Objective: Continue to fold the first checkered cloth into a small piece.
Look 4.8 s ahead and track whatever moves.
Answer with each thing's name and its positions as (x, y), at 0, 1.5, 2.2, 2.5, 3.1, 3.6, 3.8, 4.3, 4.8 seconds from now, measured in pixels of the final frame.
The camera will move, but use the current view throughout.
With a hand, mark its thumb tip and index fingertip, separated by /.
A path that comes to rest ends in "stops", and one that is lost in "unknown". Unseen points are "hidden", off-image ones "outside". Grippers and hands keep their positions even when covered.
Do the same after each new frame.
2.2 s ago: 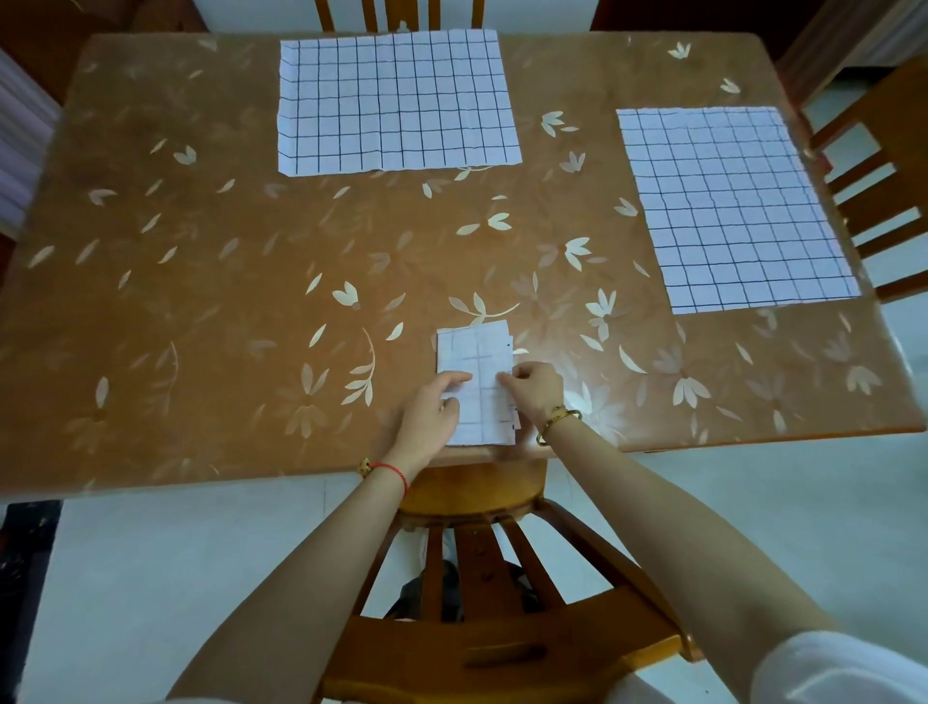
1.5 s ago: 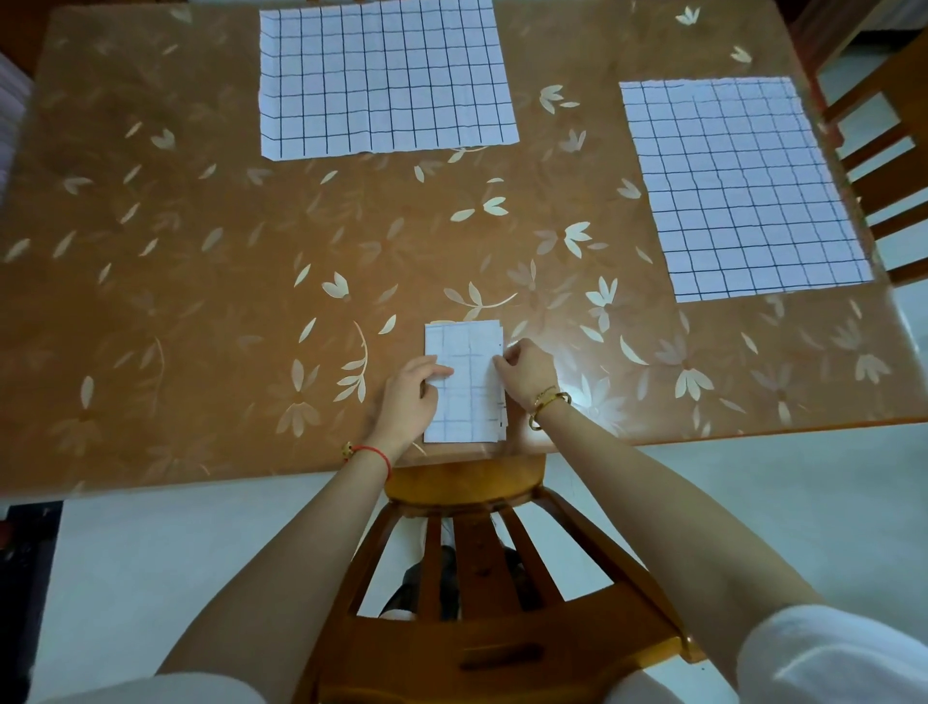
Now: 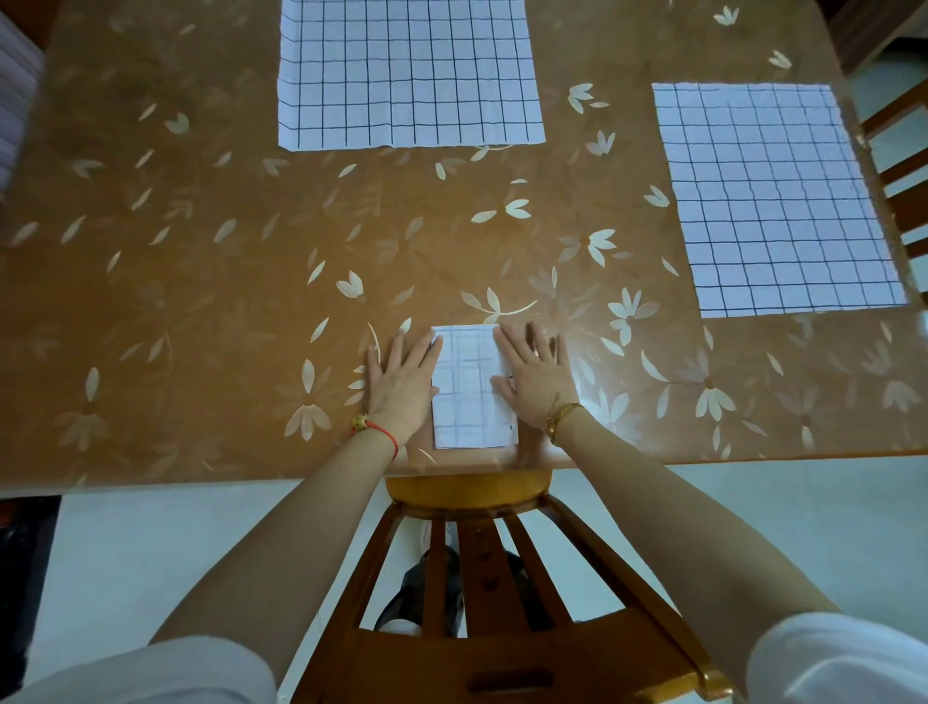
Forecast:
white checkered cloth: (473, 386) (475, 383) (458, 387) (466, 386) (479, 405) (468, 420) (464, 408) (447, 439) (410, 575)
left hand: (436, 382)/(436, 332) (448, 359)/(462, 337) (404, 418)/(386, 363) (406, 386)/(400, 344) (443, 385)/(442, 385) (442, 412)/(447, 400) (439, 408)/(445, 393) (415, 447)/(423, 426) (371, 594)/(371, 560)
right hand: (496, 373)/(501, 329) (526, 368)/(523, 344) (507, 368)/(501, 341) (521, 359)/(527, 354) (514, 407)/(522, 425) (500, 434)/(504, 440) (493, 425)/(498, 434) (484, 443)/(479, 442) (465, 568)/(461, 555)

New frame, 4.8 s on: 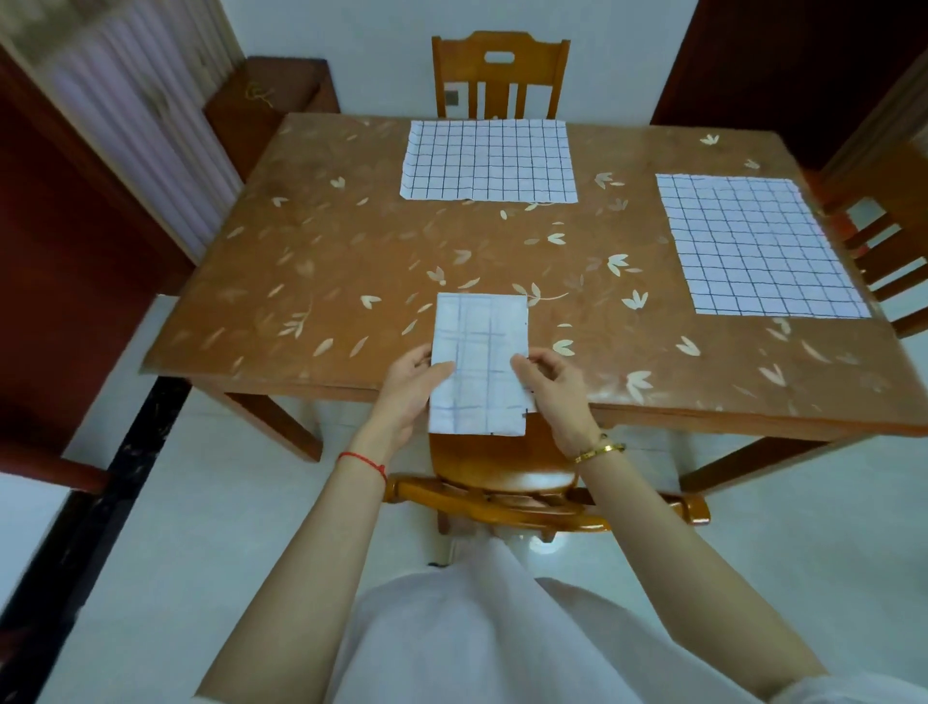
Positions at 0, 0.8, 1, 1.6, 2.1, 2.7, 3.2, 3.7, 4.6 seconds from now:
white checkered cloth: (478, 363) (325, 592) (214, 616) outside outside outside outside (24, 147) (217, 149)
left hand: (455, 364)/(457, 349) (290, 588)/(288, 565) (181, 620)/(183, 586) outside outside outside outside (35, 151)/(52, 144) (221, 132)/(225, 129)
right hand: (513, 358)/(509, 364) (384, 539)/(380, 535) (284, 554)/(285, 547) (19, 550)/(15, 549) outside (5, 245)/(12, 251) outside/(1, 187) (46, 166)/(55, 167) (220, 159)/(235, 172)

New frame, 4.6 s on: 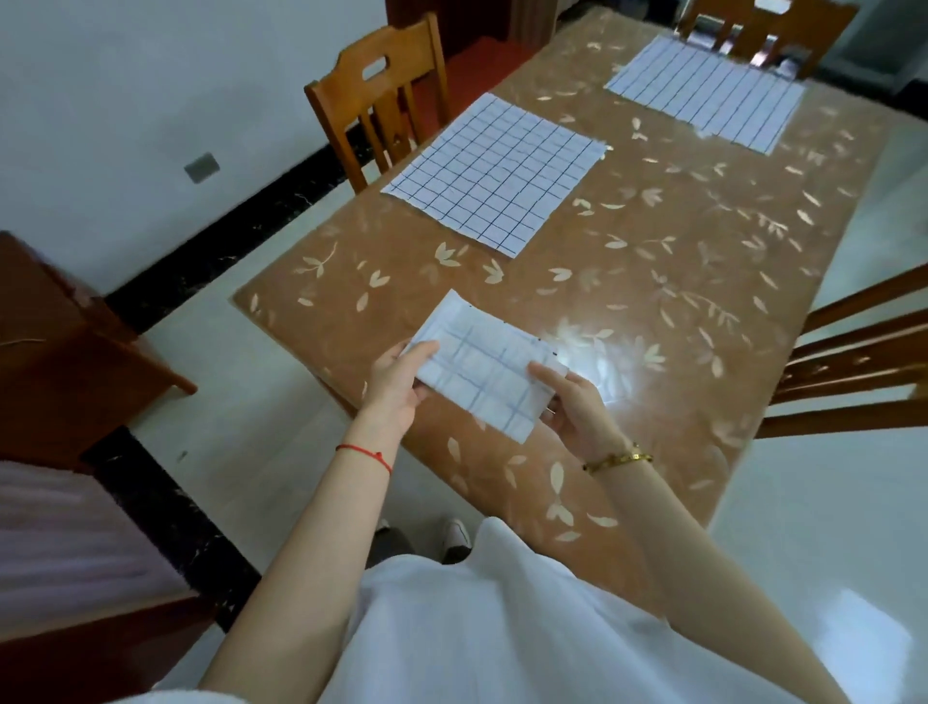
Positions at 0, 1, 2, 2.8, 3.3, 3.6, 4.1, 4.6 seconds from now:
white checkered cloth: (486, 364) (470, 389) (501, 438) (500, 442) (499, 441) (499, 441) (501, 441) (495, 433)
left hand: (439, 348)/(433, 341) (422, 369)/(424, 365) (449, 414)/(454, 406) (452, 415)/(456, 407) (440, 421)/(448, 413) (433, 409)/(441, 401) (436, 428)/(445, 416) (409, 371)/(415, 362)
right hand: (528, 366)/(524, 366) (501, 412)/(506, 402) (544, 471)/(555, 460) (543, 490)/(549, 479) (560, 493)/(562, 481) (555, 487)/(558, 482) (547, 490)/(552, 484) (535, 432)/(531, 427)

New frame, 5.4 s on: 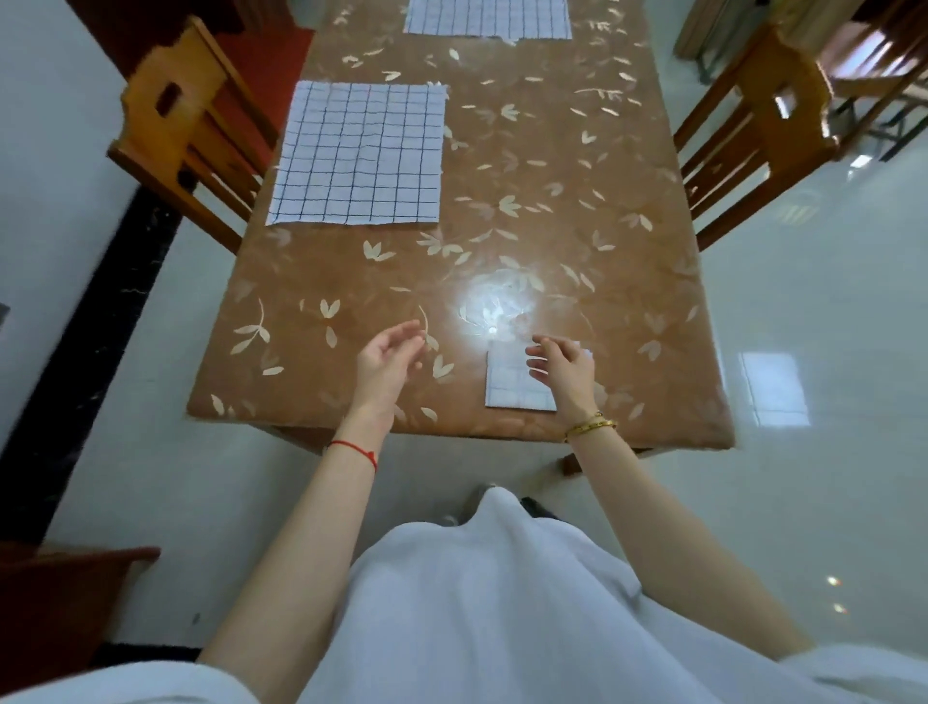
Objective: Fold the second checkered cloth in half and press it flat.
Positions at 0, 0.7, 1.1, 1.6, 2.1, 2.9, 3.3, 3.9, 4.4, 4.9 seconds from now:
left hand: (419, 339)/(419, 326) (661, 382)/(668, 368) (888, 388)/(890, 378) outside outside outside outside outside outside outside
right hand: (545, 344)/(534, 342) (774, 465)/(759, 454) outside outside outside outside outside outside outside outside

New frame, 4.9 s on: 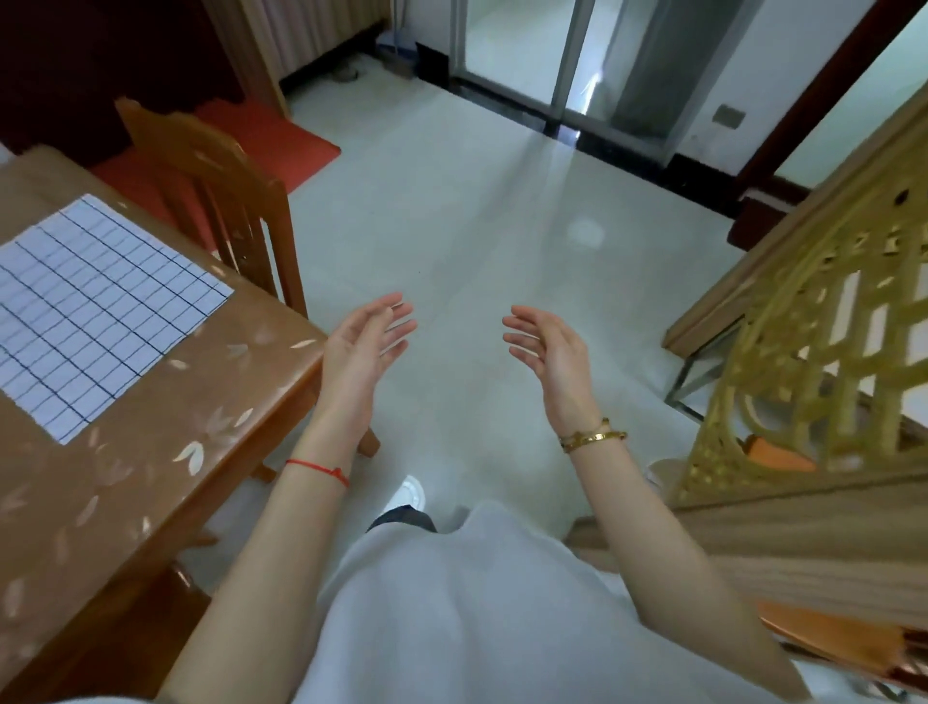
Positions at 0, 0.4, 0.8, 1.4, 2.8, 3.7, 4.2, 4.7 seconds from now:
left hand: (386, 309)/(401, 300) (349, 224)/(357, 217) (301, 133)/(302, 121) (199, 44)/(202, 45) (79, 86)/(69, 97) (62, 214)/(56, 227) (131, 279)/(123, 296) (185, 300)/(195, 323)
right hand: (534, 316)/(512, 313) (476, 215)/(458, 218) (404, 113)/(389, 120) (301, 38)/(288, 48) (55, 51)/(60, 71) outside outside/(2, 290) (56, 382)/(57, 403)

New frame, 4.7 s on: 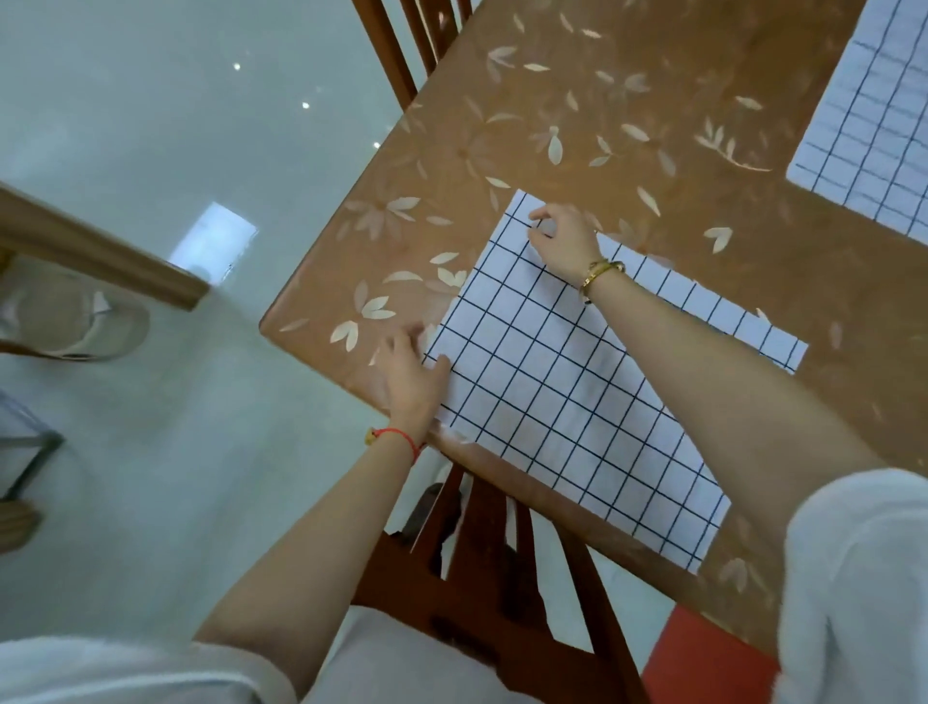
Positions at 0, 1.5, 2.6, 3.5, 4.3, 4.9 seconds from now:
white checkered cloth: (602, 375) (585, 309) (705, 345) (626, 355) (628, 306) (602, 323)
left hand: (443, 360)/(424, 332) (475, 178)/(490, 176) outside (635, 121)/(647, 119) (547, 259)/(558, 257) (495, 328)/(509, 326)
right hand: (532, 227)/(531, 216) (900, 203)/(868, 205) outside outside (798, 362)/(788, 359) (708, 429)/(702, 428)

